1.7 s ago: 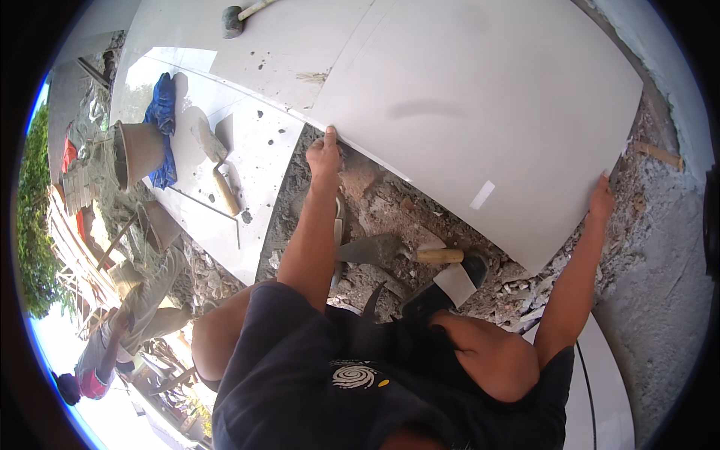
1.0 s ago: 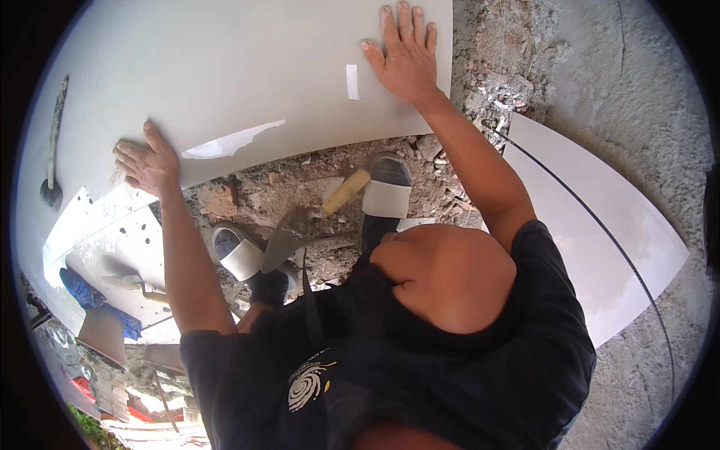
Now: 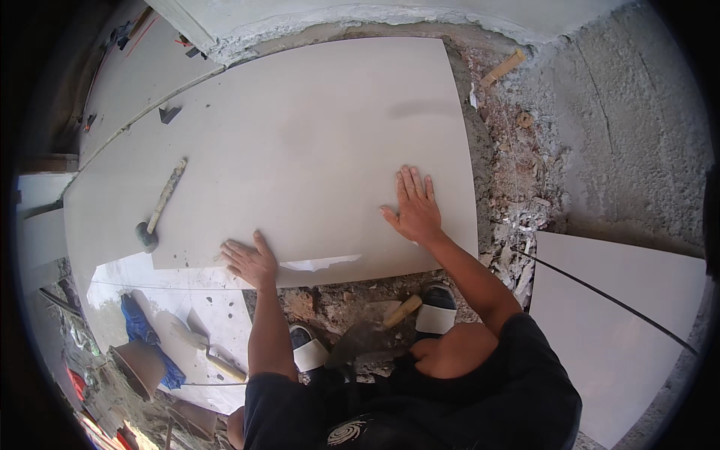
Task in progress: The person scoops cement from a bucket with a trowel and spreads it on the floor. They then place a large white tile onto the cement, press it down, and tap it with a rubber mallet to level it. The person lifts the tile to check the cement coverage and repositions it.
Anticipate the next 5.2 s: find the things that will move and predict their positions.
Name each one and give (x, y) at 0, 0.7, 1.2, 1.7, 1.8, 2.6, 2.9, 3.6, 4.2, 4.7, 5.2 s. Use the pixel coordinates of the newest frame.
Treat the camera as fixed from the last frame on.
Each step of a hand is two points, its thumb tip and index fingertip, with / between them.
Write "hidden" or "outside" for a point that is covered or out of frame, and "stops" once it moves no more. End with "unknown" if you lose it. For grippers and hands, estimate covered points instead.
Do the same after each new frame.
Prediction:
large white tile: (354, 152) (340, 162) stops
rubber mallet: (160, 208) (160, 208) (160, 208) (162, 234) (187, 224) (393, 192) (404, 191) (360, 205) (465, 178) (423, 223) (411, 217)
left hand: (258, 234)/(226, 243) (176, 357)/(178, 359) (174, 250)/(155, 243) (177, 225)/(174, 209) (190, 231)/(188, 214) (321, 202)/(298, 174) (320, 207)/(296, 176) (289, 207)/(250, 196) (296, 215)/(258, 193) (336, 229)/(322, 180) (340, 227)/(329, 175)
right hand: (386, 208)/(403, 173) (409, 254)/(401, 223) (406, 255)/(407, 227) (341, 225)/(329, 175) (300, 223)/(271, 175) (396, 223)/(410, 224) (408, 224)/(417, 226) (374, 234)/(383, 237) (470, 244)/(496, 231) (425, 274)/(439, 270) (423, 280)/(436, 269)

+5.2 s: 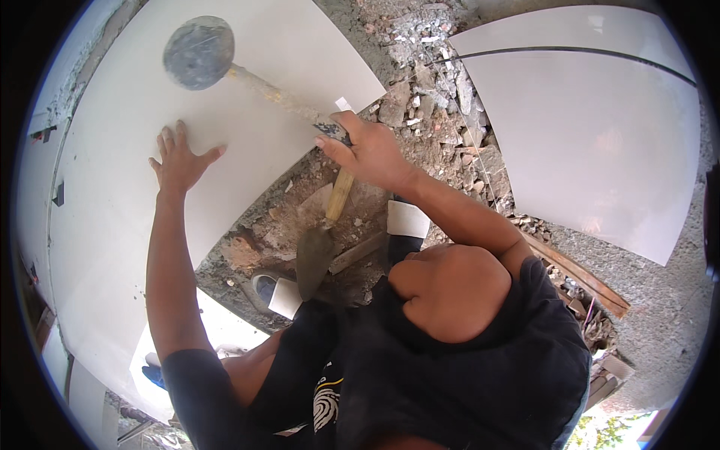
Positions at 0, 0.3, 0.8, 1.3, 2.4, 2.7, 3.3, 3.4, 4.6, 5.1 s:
rubber mallet: (259, 87) (290, 86) (299, 89) (299, 87) (280, 76) (286, 83) (233, 62) (227, 48) (165, 37) (146, 30)
left hand: (225, 153)/(186, 117) (267, 134)/(227, 93) unknown
right hand: (321, 142)/(335, 123) (322, 136)/(337, 125) (330, 131)/(348, 125) (334, 131)/(349, 120) (328, 132)/(346, 124) (338, 130)/(354, 129) (277, 85)/(286, 70) (272, 83)/(282, 70) (193, 42)/(212, 40) (177, 68)/(198, 67)

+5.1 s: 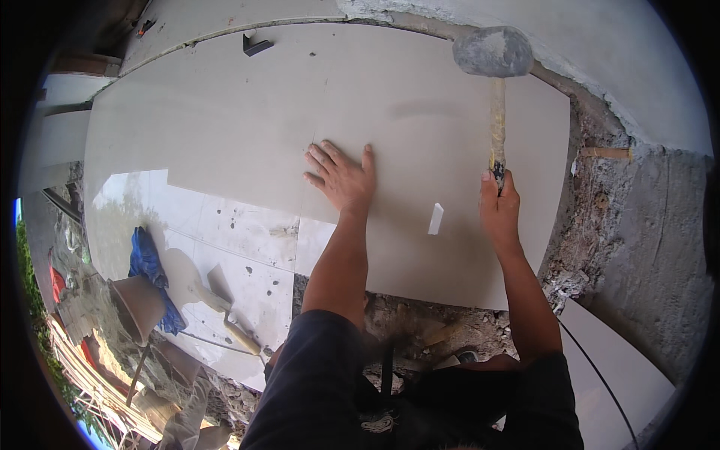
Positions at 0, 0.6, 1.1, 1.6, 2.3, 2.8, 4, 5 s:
rubber mallet: (497, 112) (491, 192) (513, 235) (518, 227) (505, 265) (507, 265) (564, 222) (524, 221)
right hand: (479, 175)/(482, 186) (485, 245)/(493, 249) (487, 286)/(496, 277) (490, 278)/(495, 279) (484, 293)/(489, 292) (489, 296)/(495, 293) (537, 269)/(533, 265) (511, 255)/(516, 260)

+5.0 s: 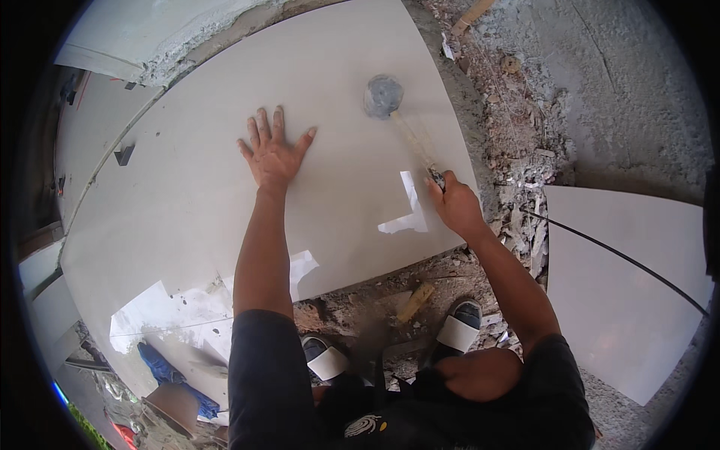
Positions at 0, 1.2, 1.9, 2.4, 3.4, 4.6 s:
rubber mallet: (408, 136) (453, 73) (447, 198) (417, 270) (251, 361) (251, 361)
left hand: (311, 132)/(276, 109) (230, 195)/(196, 205) (233, 208)/(198, 209) (230, 229)/(208, 213) (232, 341)/(231, 327) (301, 290)/(296, 288)
right hand: (429, 179)/(444, 181) (467, 159)/(465, 159) (466, 235)/(476, 229) (443, 295)/(456, 282) (306, 331)/(313, 318) (477, 217)/(482, 221)

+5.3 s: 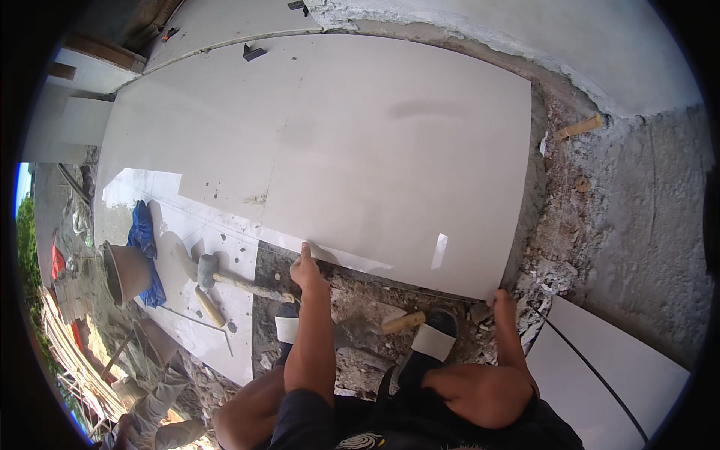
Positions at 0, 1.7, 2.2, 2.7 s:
large white tile: (399, 152) outside outside outside

